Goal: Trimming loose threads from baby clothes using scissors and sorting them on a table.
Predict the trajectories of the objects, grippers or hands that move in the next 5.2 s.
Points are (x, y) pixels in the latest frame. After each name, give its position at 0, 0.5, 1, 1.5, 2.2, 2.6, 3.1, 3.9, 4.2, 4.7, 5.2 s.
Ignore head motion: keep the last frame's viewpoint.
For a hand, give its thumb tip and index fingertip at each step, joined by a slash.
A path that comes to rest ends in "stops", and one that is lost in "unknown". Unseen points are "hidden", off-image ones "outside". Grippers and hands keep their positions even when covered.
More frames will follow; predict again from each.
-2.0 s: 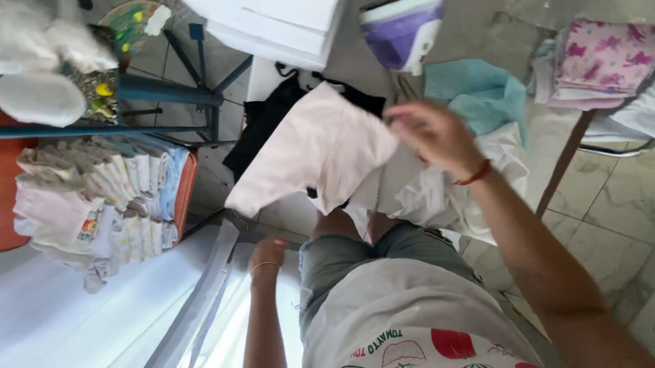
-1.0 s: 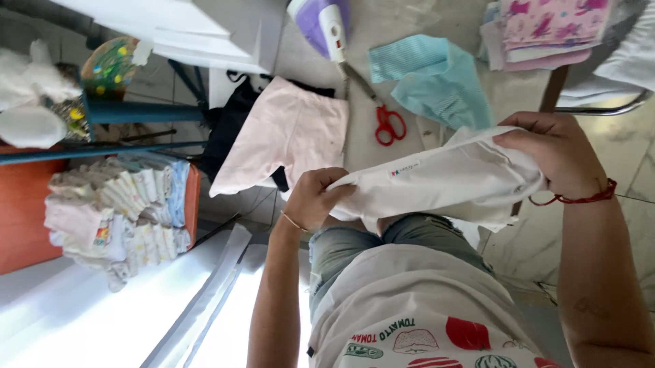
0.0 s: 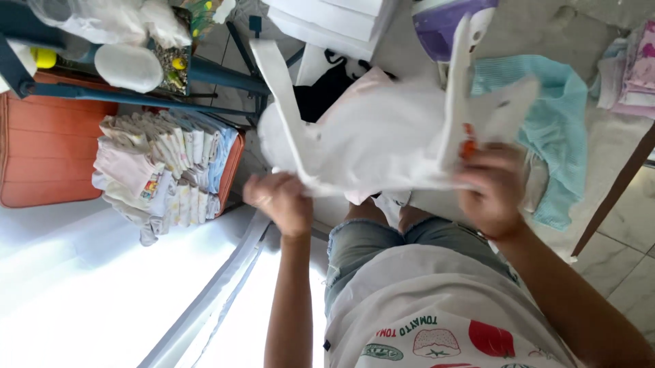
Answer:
white baby garment: (379, 138) (363, 121) (366, 123) (362, 125) (365, 122) (366, 121) (366, 124) (366, 124) (366, 124) (364, 133) (368, 139)
red-handled scissors: (478, 127) (478, 127) (465, 143) (482, 220) (408, 205) (402, 204) (408, 204) (417, 197) (418, 176) (427, 152) (435, 170)
left hand: (290, 175)/(296, 180) (361, 176)/(352, 173) (358, 170)/(349, 170) (353, 173)/(351, 174) (358, 169)/(355, 171) (359, 173)/(357, 175) (336, 178)/(335, 180) (307, 207)/(308, 209) (295, 224)/(286, 224) (335, 178)/(333, 181) (370, 172)/(365, 166)
right hand: (460, 164)/(457, 178) (472, 123)/(471, 117) (461, 148)/(478, 131) (479, 237)/(485, 239) (414, 209)/(416, 226) (406, 211)/(408, 224) (411, 211)/(410, 223) (417, 221)/(412, 207) (413, 188)/(421, 169) (411, 169)/(426, 151) (425, 185)/(435, 164)

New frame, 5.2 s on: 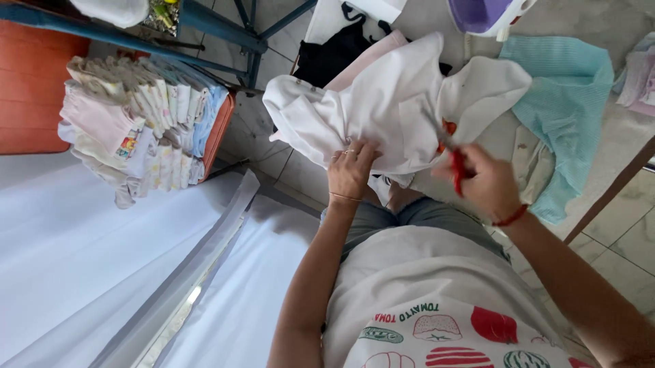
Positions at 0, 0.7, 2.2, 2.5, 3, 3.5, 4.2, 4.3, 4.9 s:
white baby garment: (384, 112) (376, 100) (382, 91) stops
red-handled scissors: (452, 153) (411, 86) (415, 163) (410, 162) (410, 163) (412, 159) (411, 156) (409, 156) (412, 163)
left hand: (382, 150)/(377, 143) (352, 116)/(341, 115) (371, 120)/(362, 120) (369, 118)/(359, 120) (366, 117)/(358, 119) (365, 116)/(358, 119) (365, 117)/(356, 120) (366, 118)/(356, 121) (359, 135)/(343, 137)
right hand: (440, 169)/(453, 147) (417, 106)/(427, 88) (424, 159)/(427, 190) (416, 164)/(420, 186) (419, 166)/(417, 188) (420, 159)/(427, 186) (415, 157)/(420, 184) (412, 161)/(418, 184) (411, 183)/(406, 185)

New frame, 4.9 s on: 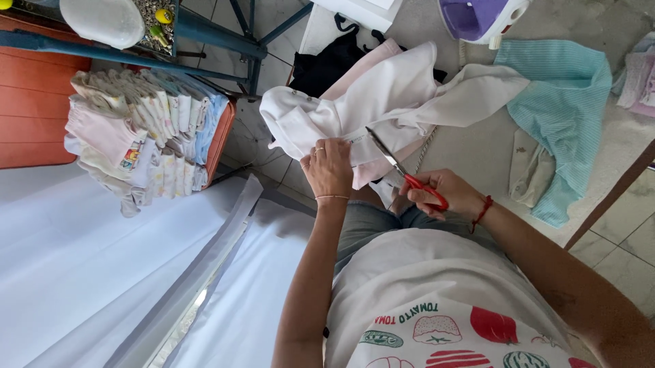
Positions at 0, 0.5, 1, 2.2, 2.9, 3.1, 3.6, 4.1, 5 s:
white baby garment: (374, 102) (374, 101) (373, 102) (380, 107) (343, 96) stops
red-handled scissors: (405, 175) (395, 182) (388, 188) (601, 197) stops
turquoise ribbed baby pants: (563, 105) (563, 105) (563, 105) (563, 105) (568, 96) (577, 94) (554, 158) (563, 162) (444, 116)
left hand: (354, 146)/(338, 148) (349, 147)/(337, 150) (346, 150)/(334, 155) (395, 157)/(400, 150) (440, 122)/(437, 92) (528, 167)/(502, 144) (563, 166)/(563, 165) (587, 204)/(555, 212) (500, 168)/(495, 156)
right hand: (406, 194)/(402, 196) (397, 203)/(395, 206) (392, 198)/(393, 212) (593, 217)/(601, 208) (553, 125)/(566, 119) (559, 134)/(569, 132) (633, 174)/(648, 164) (623, 199)/(627, 190) (626, 232)/(626, 224)

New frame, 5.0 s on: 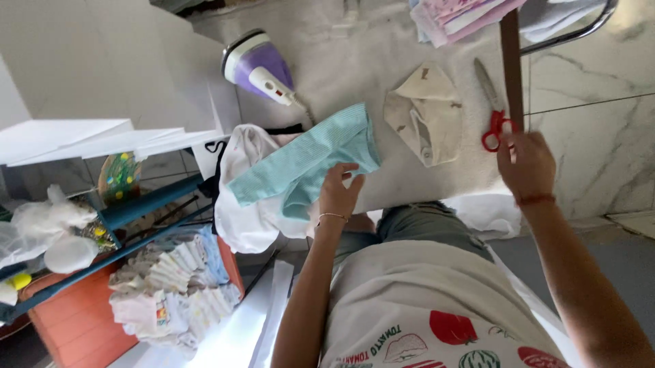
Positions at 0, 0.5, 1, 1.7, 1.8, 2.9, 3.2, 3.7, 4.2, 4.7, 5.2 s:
red-handled scissors: (496, 114) (495, 114) (455, 143) (323, 228) (315, 228) (290, 215) (291, 218) (295, 222) (296, 221) (295, 218) (314, 220)
turquoise ribbed baby pants: (312, 158) (304, 164) (303, 199) (287, 202) (287, 200) (278, 203) (282, 201) stops
left hand: (360, 174)/(356, 165) (353, 159)/(355, 147) (272, 238)/(270, 226) (234, 236)/(238, 235) (232, 239)/(237, 238) (228, 241)/(232, 243) (231, 237)/(235, 237) (238, 235)/(239, 240) (237, 237)/(240, 240) (235, 238)/(239, 241) (244, 242)/(238, 242)
right hand: (506, 146)/(503, 139) (491, 144)/(505, 119) (432, 166)/(443, 147) (311, 260)/(305, 248) (304, 261)/(299, 251) (271, 240)/(283, 241) (270, 240)/(286, 241) (277, 240)/(292, 243) (281, 245)/(291, 242) (282, 247)/(286, 242) (298, 243)/(304, 242)

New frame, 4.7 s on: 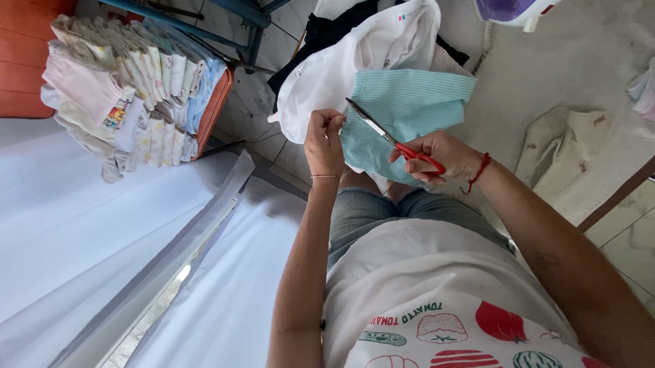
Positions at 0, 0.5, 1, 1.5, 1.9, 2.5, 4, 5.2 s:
red-handled scissors: (397, 145) (410, 162) (408, 159) (405, 162) (397, 170) (394, 165) (432, 142) (422, 172)
turquoise ribbed baby pants: (402, 112) (401, 116) (400, 118) (404, 119) (401, 117) (402, 115) (378, 98) (382, 103)
left hand: (338, 114)/(337, 120) (344, 126)/(340, 120) (340, 123)/(334, 128) (350, 126)/(340, 120) (340, 130)/(334, 134) (341, 133)/(333, 137) (358, 115)/(364, 116) (360, 130)/(356, 131)
right hand: (400, 170)/(396, 165) (414, 178)/(408, 179) (412, 173)/(412, 181) (408, 174)/(409, 182) (401, 181)/(399, 186) (398, 188)/(390, 184) (424, 171)/(423, 164) (427, 186)/(424, 191)

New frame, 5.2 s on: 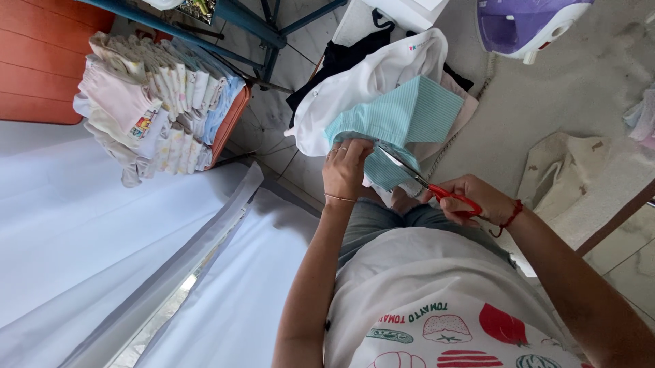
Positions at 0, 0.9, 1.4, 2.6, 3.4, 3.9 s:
red-handled scissors: (430, 187) (428, 188) (425, 192) (424, 192) (414, 196) (403, 189)
left hand: (372, 147)/(369, 147) (375, 144)/(365, 148) (371, 142)/(364, 150) (370, 156)/(367, 157) (344, 156)/(346, 161) (344, 158)/(347, 161)
right hand: (434, 200)/(431, 205) (430, 203)/(424, 204) (429, 206)/(421, 206) (429, 205)/(421, 211) (417, 210)/(414, 211) (407, 200)/(407, 207)

